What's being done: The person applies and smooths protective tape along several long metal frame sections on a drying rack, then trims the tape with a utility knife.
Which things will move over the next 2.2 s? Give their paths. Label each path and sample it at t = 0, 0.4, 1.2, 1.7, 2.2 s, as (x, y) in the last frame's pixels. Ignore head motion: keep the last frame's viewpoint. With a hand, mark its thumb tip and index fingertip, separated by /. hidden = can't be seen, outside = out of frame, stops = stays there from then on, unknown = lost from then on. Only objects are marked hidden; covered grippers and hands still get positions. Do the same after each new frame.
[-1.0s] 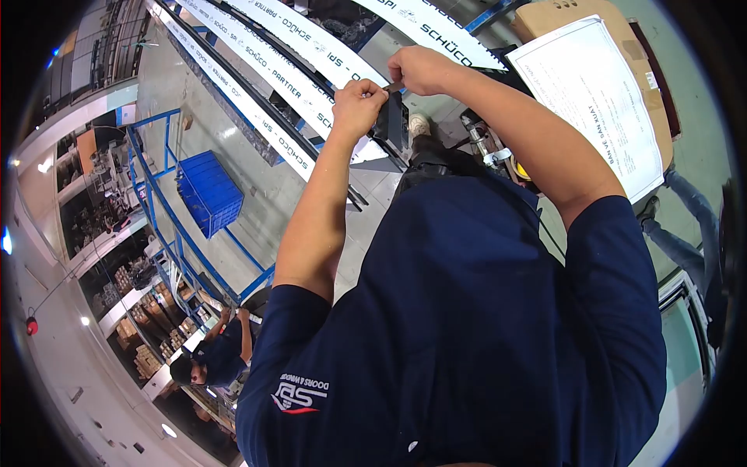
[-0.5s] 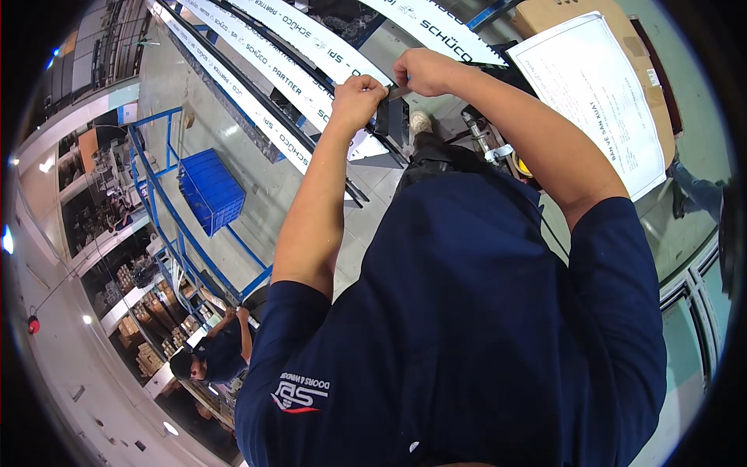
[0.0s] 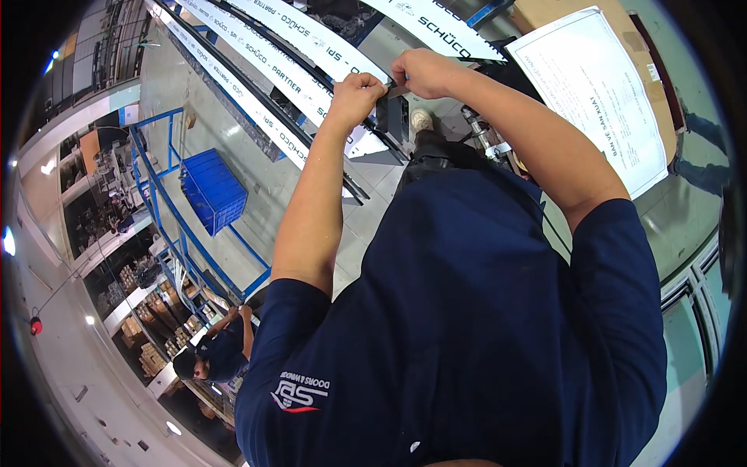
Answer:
left hand: (381, 88)/(378, 91) (383, 87)/(379, 90) (383, 92)/(384, 90) (390, 118)/(368, 104) (382, 113)/(377, 108)
right hand: (417, 83)/(405, 85) (416, 84)/(404, 84) (410, 86)/(409, 86) (410, 91)/(399, 85) (403, 96)/(394, 90)

